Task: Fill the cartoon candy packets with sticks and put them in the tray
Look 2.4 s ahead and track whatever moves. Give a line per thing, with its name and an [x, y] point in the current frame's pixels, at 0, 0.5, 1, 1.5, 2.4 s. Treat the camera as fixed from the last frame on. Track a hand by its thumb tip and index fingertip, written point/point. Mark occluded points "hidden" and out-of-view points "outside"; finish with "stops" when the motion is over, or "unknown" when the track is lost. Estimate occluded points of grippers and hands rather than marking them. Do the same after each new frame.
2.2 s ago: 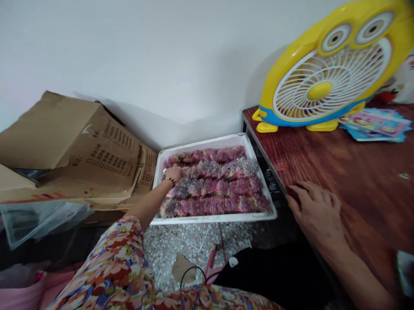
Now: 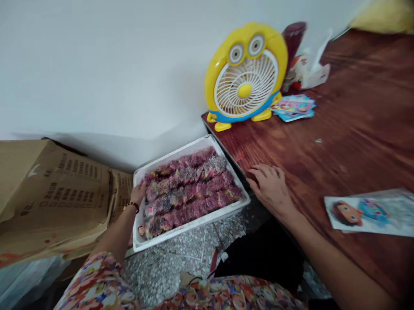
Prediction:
empty clear cartoon candy packet: [371, 213] [371, 213] [358, 207] [349, 208] outside
left hand: [146, 179]/[146, 183] [309, 186]/[308, 181] [384, 199]/[381, 196] [394, 200]/[388, 203] outside
right hand: [250, 178]/[249, 171] [316, 239]/[307, 226] outside outside unknown

